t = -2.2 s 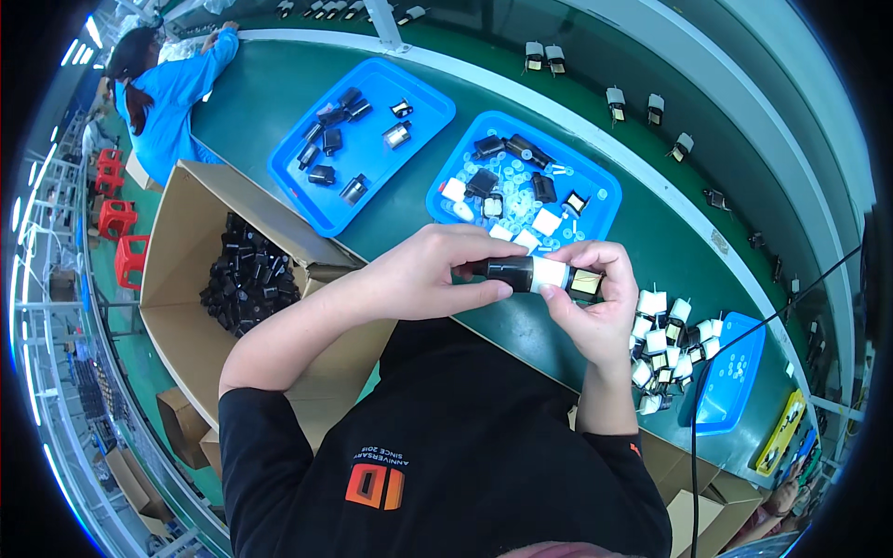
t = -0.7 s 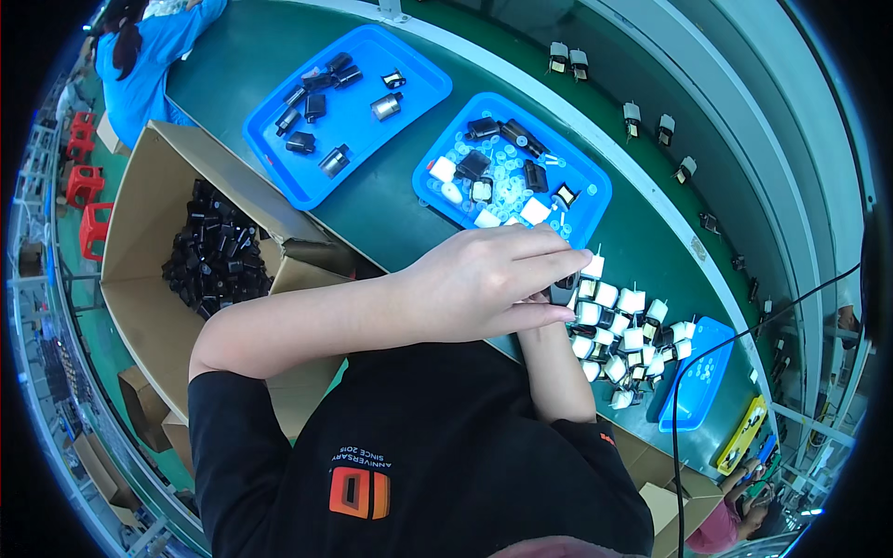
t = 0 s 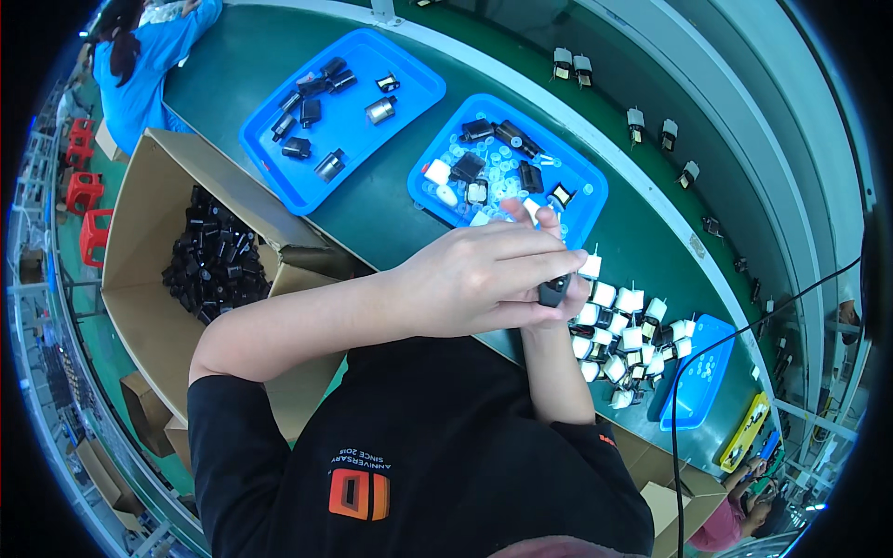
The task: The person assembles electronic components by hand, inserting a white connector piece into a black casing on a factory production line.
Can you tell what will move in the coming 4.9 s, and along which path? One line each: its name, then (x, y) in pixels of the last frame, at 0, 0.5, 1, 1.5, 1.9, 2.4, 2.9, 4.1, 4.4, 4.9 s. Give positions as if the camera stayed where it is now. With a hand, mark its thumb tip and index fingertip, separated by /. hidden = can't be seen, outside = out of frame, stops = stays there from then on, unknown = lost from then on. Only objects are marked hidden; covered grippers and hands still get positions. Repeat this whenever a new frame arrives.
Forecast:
black plastic casing: (553, 289) (557, 260) (559, 238) (624, 207) (660, 190) (691, 175) stops
white connector with black and gold end: hidden (539, 223) (560, 201) (626, 192) (661, 188) (692, 185) stops
black plastic casing: hidden hidden hidden hidden hidden hidden (229, 241) (483, 243) (486, 247) (549, 289)
white connector with black and gold end: (636, 124) (636, 124) (636, 124) (636, 124) (608, 122) (515, 190) (423, 215) (540, 251) (539, 251) hidden
left hand: (544, 311)/(579, 257) (542, 298)/(537, 190) (522, 288)/(516, 169) (193, 240)/(189, 224) (297, 291)/(294, 272) (278, 248)/(279, 237) (242, 251)/(220, 241) (482, 271)/(492, 222) (485, 272)/(493, 225) (539, 311)/(569, 260)
right hand: (584, 275)/(548, 223) (558, 292)/(544, 213) (549, 262)/(564, 195) (660, 150)/(658, 137) (651, 136)/(660, 129) (669, 234)/(668, 212) (578, 243)/(581, 219) (511, 264)/(522, 239) (516, 265)/(523, 241) (560, 257)/(543, 235)

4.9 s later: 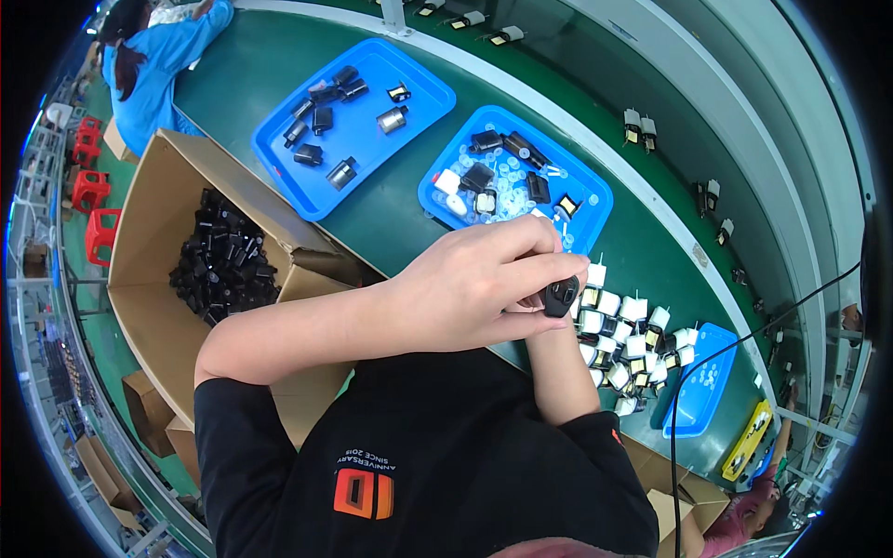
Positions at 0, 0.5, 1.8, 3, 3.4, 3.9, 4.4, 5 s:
black plastic casing: (558, 296) (557, 288) (550, 277) (680, 111) (686, 170) stops
black plastic casing: hidden hidden hidden hidden hidden hidden (292, 301) (259, 219)
white connector with black and gold end: (632, 126) (632, 126) (632, 126) hidden (669, 158) (685, 180) (638, 227) (582, 237)
left hand: (548, 317)/(578, 269) (556, 315)/(569, 275) (534, 296)/(567, 249) (263, 237)/(242, 194) (308, 313)/(311, 306) (316, 303)/(315, 298) (289, 308)/(285, 299) (245, 201)/(255, 188)
right hand: (568, 266)/(552, 245) (575, 267)/(555, 251) (579, 268)/(558, 216) (627, 141)/(629, 125) (664, 165)/(674, 159) (695, 190)/(684, 172) (638, 235)/(648, 217) (586, 246)/(600, 225)

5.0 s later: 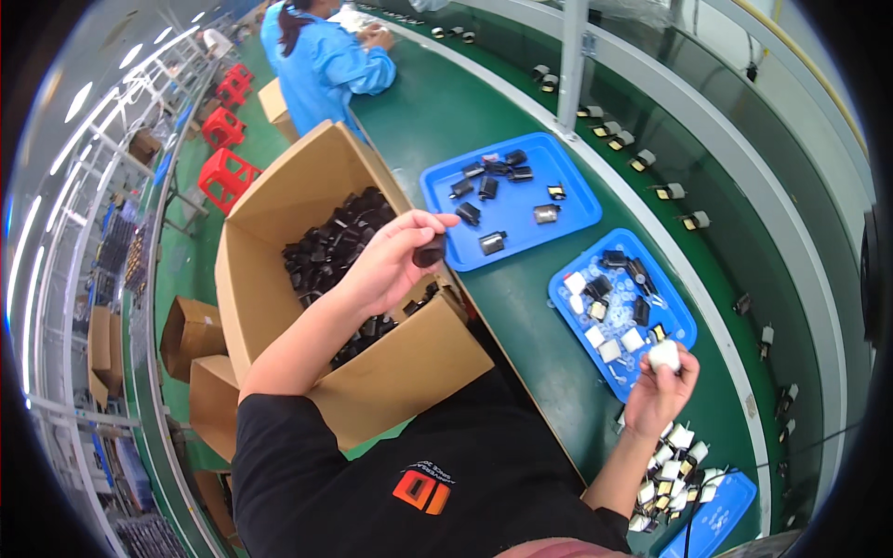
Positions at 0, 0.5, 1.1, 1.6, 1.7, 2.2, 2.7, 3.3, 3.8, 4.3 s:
black plastic casing: (430, 251) (589, 344) (600, 349) (630, 383) (633, 387) (636, 396) (632, 385) (634, 366) (631, 372) (741, 315)
white connector with black and gold end: (664, 359) (656, 380) (638, 370) hidden hidden hidden hidden (628, 330) (632, 337) hidden
left hand: (424, 231)/(436, 225) (581, 364)/(604, 332) (590, 364)/(609, 335) (615, 401)/(655, 366) (621, 404)/(654, 370) (627, 407)/(657, 376) (619, 396)/(657, 368) (621, 394)/(632, 309) (620, 388)/(636, 317) (437, 254)/(443, 237)
right hand: (663, 368)/(679, 353) (639, 385)/(664, 371) (619, 374)/(640, 362) (640, 376)/(635, 356) (641, 375)/(633, 357) (654, 380)/(636, 361) (659, 386)/(645, 348) (629, 389)/(633, 324) (613, 394)/(633, 340) (743, 321)/(750, 303)

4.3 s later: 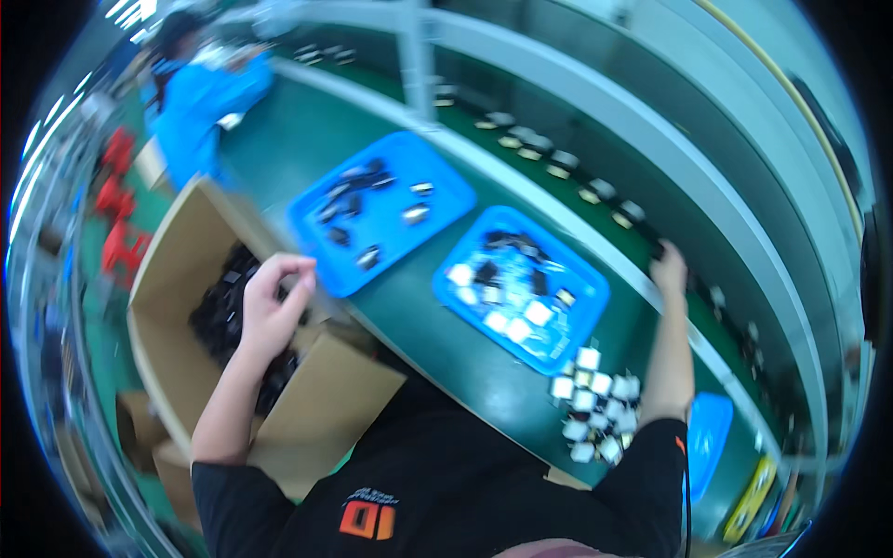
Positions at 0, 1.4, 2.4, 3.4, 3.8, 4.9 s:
black plastic casing: hidden (263, 276) (478, 336) (539, 370) (539, 365) (544, 363)
white connector with black and gold end: (628, 215) (555, 320) (532, 340) hidden hidden hidden
left hand: (312, 286)/(313, 267) (266, 284)/(268, 264) (477, 357)/(496, 317) (538, 386)/(557, 344) (537, 388)/(553, 339) (536, 385)/(562, 343)
right hand: (662, 259)/(665, 239) (565, 330)/(582, 314) (516, 351)/(539, 330) (546, 346)/(530, 333) (548, 347)/(530, 336) (555, 351)/(536, 312)

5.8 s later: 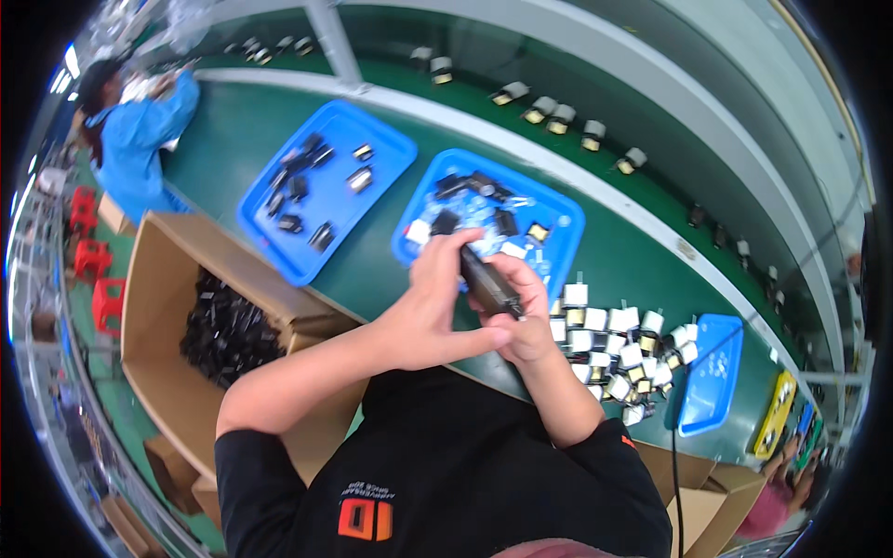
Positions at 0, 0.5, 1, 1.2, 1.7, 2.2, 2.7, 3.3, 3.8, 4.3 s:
black plastic casing: hidden hidden hidden hidden (237, 314) (335, 291) (448, 293) (450, 295) (480, 316) (503, 315)
white connector with black and gold end: (631, 160) (631, 160) (625, 151) (593, 189) (539, 296) (445, 310) (505, 297) (490, 297) hidden hidden
left hand: (493, 338)/(470, 228) (227, 304)/(223, 293) (281, 342)/(275, 322) (280, 344)/(275, 332) (249, 319)/(241, 306) (313, 297)/(329, 267) (441, 304)/(449, 269) (449, 311)/(453, 273) (487, 342)/(495, 279) (502, 346)/(508, 288)
right hand: (490, 327)/(489, 254) (664, 188)/(669, 171) (643, 151)/(654, 143) (638, 191)/(639, 169) (552, 268)/(574, 235) (486, 297)/(504, 265) (498, 303)/(514, 276) (490, 303)/(499, 281) (506, 297)/(496, 275) (518, 290)/(495, 280)

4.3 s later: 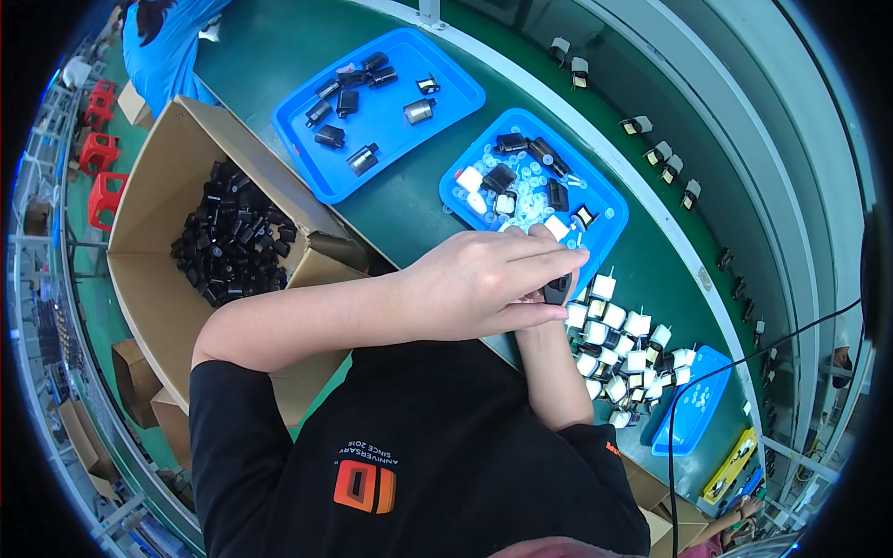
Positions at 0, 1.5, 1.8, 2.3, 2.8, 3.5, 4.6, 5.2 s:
black plastic casing: (557, 287) (707, 242) hidden hidden hidden hidden hidden hidden
black plastic casing: hidden hidden hidden hidden (283, 227) (441, 229) (514, 264) (546, 299)
white connector with black and gold end: (691, 194) (691, 194) (695, 186) (706, 196) (619, 263) (576, 288) (564, 262) hidden
left hand: (554, 319)/(581, 262) (344, 216)/(339, 127) (241, 206)/(230, 183) (289, 253)/(284, 236) (279, 239)/(274, 233) (458, 274)/(450, 208) (513, 290)/(549, 241) (530, 318)/(573, 269)
right hand: (571, 267)/(551, 250) (705, 248)/(711, 229) (695, 201)/(698, 198) (707, 202)/(717, 194) (635, 276)/(640, 254) (546, 298)/(581, 268) (539, 275)/(555, 249) (555, 276)/(538, 263)

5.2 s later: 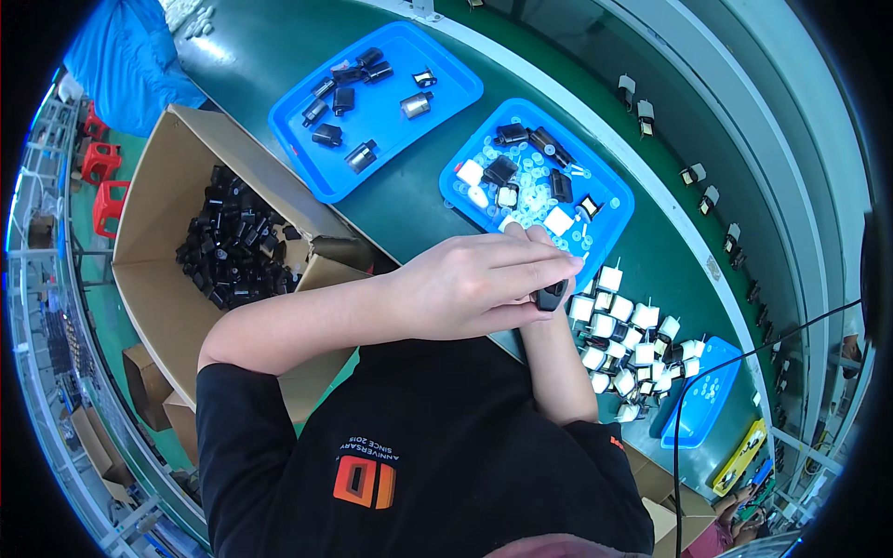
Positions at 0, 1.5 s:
black plastic casing: (550, 294) (531, 258)
left hand: (533, 315)/(576, 264) (526, 295)/(522, 187)
right hand: (559, 270)/(541, 257) (520, 300)/(525, 218)

